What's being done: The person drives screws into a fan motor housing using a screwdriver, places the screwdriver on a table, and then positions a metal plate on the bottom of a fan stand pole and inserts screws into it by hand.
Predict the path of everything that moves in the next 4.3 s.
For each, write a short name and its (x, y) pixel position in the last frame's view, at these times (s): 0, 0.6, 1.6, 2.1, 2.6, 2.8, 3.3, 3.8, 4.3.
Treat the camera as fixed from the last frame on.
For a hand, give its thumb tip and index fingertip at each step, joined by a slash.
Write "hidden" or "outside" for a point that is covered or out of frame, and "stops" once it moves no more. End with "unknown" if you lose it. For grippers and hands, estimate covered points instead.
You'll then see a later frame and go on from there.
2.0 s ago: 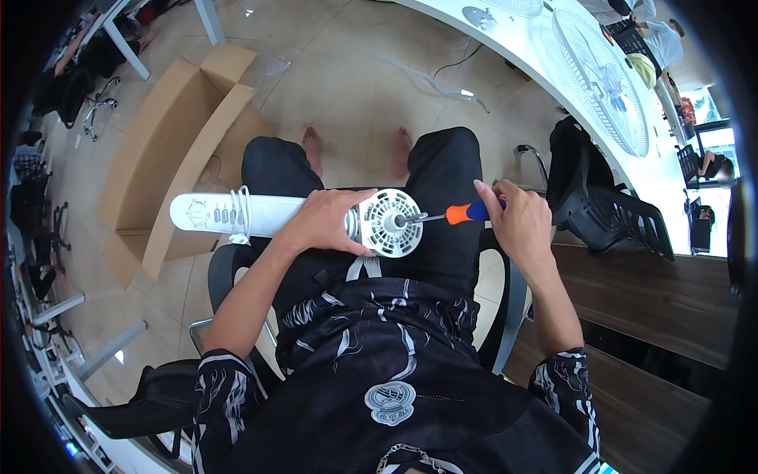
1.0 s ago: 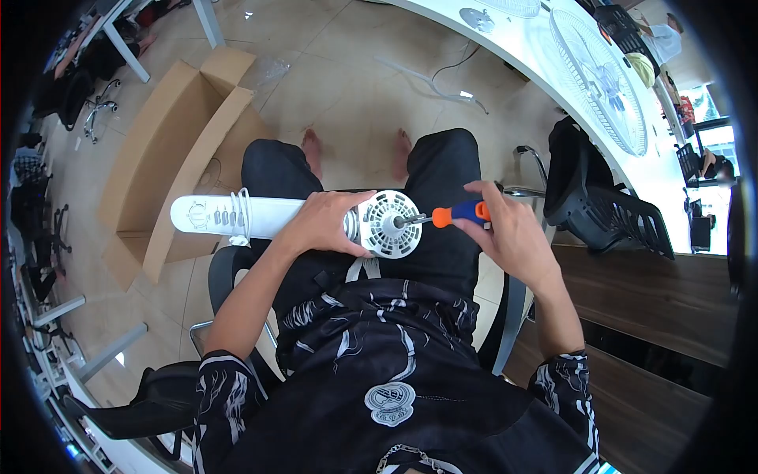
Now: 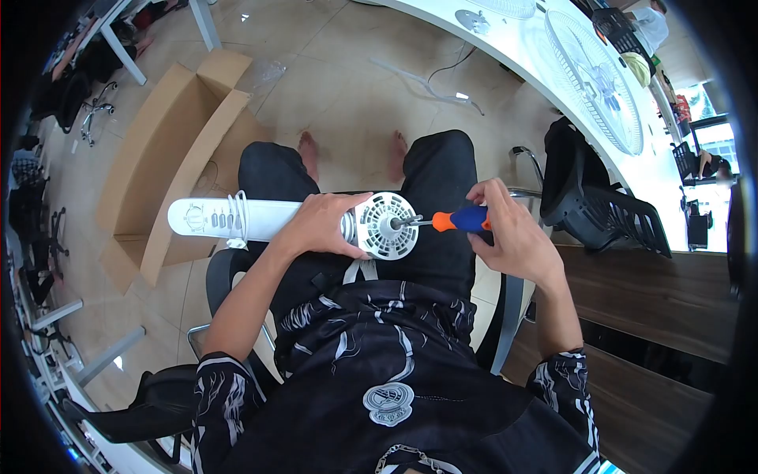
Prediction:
right hand: (461, 221)/(478, 197) (468, 215)/(482, 194) (458, 214)/(475, 195) (465, 213)/(486, 195) (463, 213)/(488, 194) (447, 230)/(472, 204) (463, 217)/(476, 192) (461, 226)/(472, 198) (481, 222)/(491, 199)

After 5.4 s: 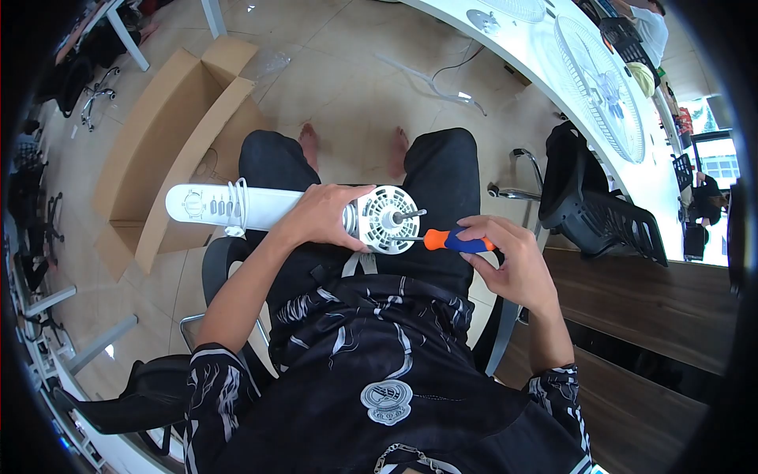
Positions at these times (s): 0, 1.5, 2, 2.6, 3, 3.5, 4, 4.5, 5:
orange and blue screwdriver: (441, 239) (433, 231) (436, 235) (435, 237) (436, 236) (434, 235) (433, 235) (431, 238) (425, 238)
right hand: (470, 255)/(467, 236) (442, 236)/(461, 209) (457, 233)/(472, 205) (444, 250)/(466, 214) (446, 237)/(465, 211) (453, 235)/(473, 211) (447, 237)/(470, 212) (443, 241)/(462, 216) (447, 240)/(461, 218)

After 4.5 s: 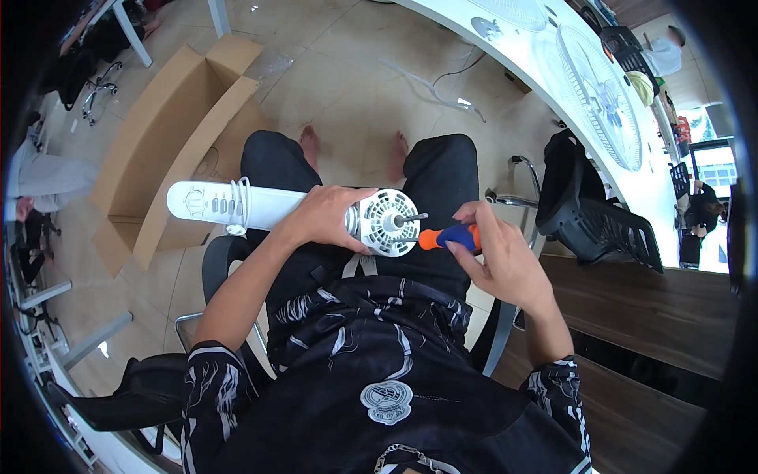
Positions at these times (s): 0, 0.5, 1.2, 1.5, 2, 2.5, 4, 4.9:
white fan motor housing with control column: (289, 209) (276, 210) (252, 236) (257, 228) (278, 208) (291, 208) (273, 212) (276, 207)
orange and blue screwdriver: (434, 239) (429, 239) (400, 244) (399, 265) (438, 266) (526, 200) (548, 62) (550, 63)
left hand: (361, 250)/(374, 190) (365, 258)/(380, 201) (339, 269)/(338, 224) (347, 269)/(350, 219) (367, 262)/(375, 221) (379, 264)/(393, 200) (358, 246)/(355, 186) (331, 232)/(337, 199)
right hand: (446, 243)/(465, 219) (449, 242)/(464, 221) (413, 241)/(418, 221) (415, 269)/(414, 239) (453, 275)/(457, 253) (546, 214)/(551, 200) (537, 60)/(561, 71) (464, 208)/(461, 206)

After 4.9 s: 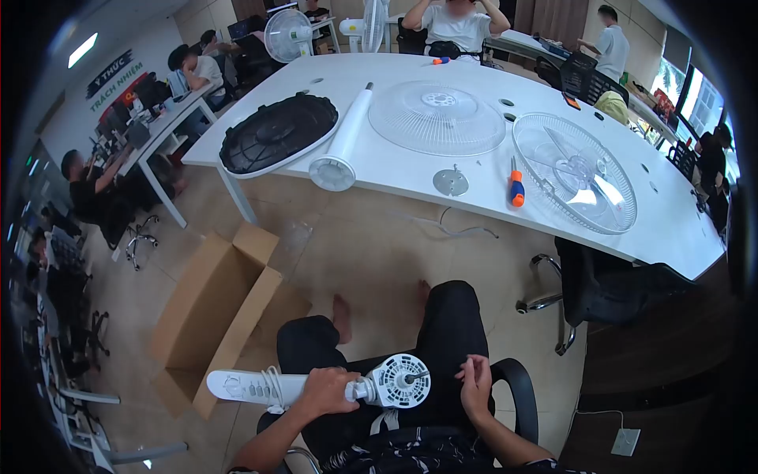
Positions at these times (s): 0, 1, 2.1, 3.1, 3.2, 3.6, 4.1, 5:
white fan motor housing with control column: (310, 390) (418, 225) (391, 187) (375, 182) (374, 179) (366, 171) (356, 155) (349, 151)
white fan stand pole: (348, 133) (348, 133) (350, 129) (344, 144) (345, 141) (302, 160) (269, 221) (250, 268)
left hand: (356, 404)/(358, 378) (472, 183)/(446, 169) (336, 146)/(310, 149) (350, 148)/(331, 146) (345, 159)/(328, 152) (290, 190)/(270, 186) (251, 276)/(244, 264) (276, 371)/(264, 350)
right hand: (466, 361)/(465, 358) (365, 324)/(395, 274) (383, 266)/(381, 210) (378, 227)/(366, 192) (376, 222)/(365, 187) (367, 200)/(358, 173) (351, 178)/(347, 164) (331, 165)/(354, 149)

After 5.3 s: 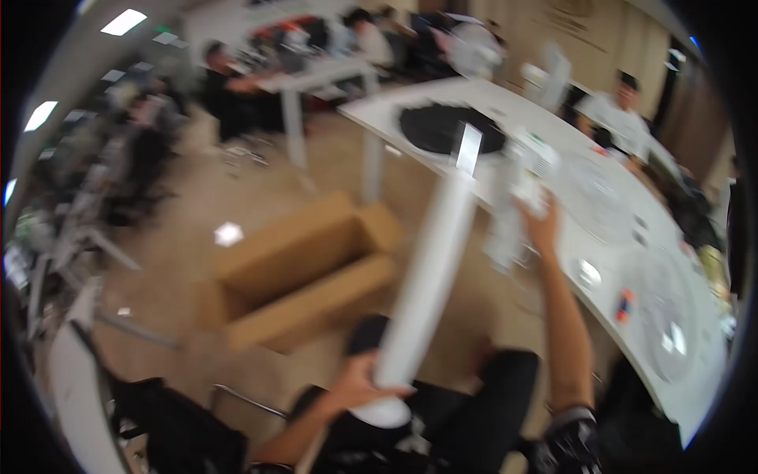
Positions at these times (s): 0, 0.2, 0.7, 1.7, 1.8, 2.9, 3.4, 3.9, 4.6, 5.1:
white fan stand pole: (429, 278) (438, 279) (438, 294) (441, 285) (450, 287) (460, 449) (412, 471) (431, 404) (443, 401) (436, 401)
left hand: (408, 395)/(401, 367) (405, 401)/(401, 370) (413, 415)/(408, 387) (417, 406)/(411, 376) (427, 407)/(418, 378) outside outside (459, 446)/(471, 430) (459, 421)/(462, 394) (452, 422)/(463, 398)
right hand: (517, 203)/(545, 189) (533, 202)/(555, 195) (487, 253)/(520, 242) (519, 261)/(522, 263) (499, 305)/(506, 277) (505, 349)/(501, 351) (445, 391)/(438, 392) (449, 397)/(451, 401) (598, 264)/(603, 264) (577, 296)/(585, 288)

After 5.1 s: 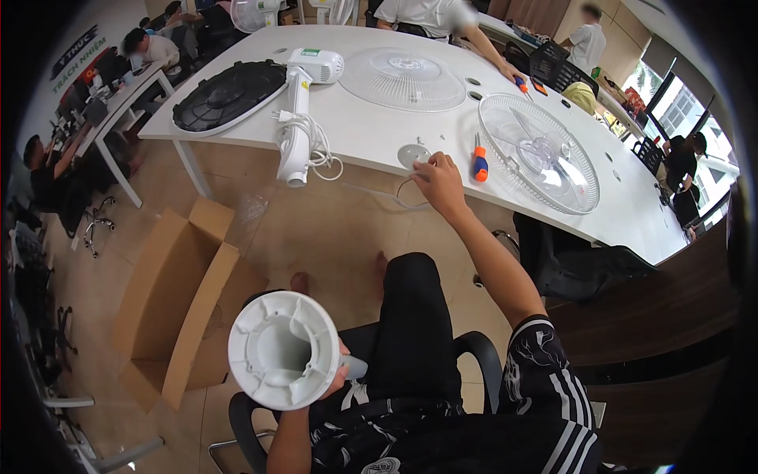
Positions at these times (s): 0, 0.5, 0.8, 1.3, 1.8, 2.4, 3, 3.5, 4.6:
white fan stand pole: (310, 359) (347, 351) (361, 387) (382, 403) (405, 419) (407, 426) (403, 430) (380, 433) (333, 440)
round metal plate with holes: (413, 156) (418, 206) (388, 418) (410, 457) (458, 400) (458, 464) (412, 452) (378, 412) (332, 425)
left hand: (344, 369)/(331, 343) (373, 378)/(374, 360) (389, 402)/(389, 385) unknown
right hand: (412, 178)/(418, 166) (440, 200)/(436, 201) (386, 418)/(374, 396) (392, 460)/(366, 461) (480, 391)/(458, 373) (442, 471)/(426, 462) outside/(389, 447) (411, 459)/(385, 398) (424, 135)/(429, 137)

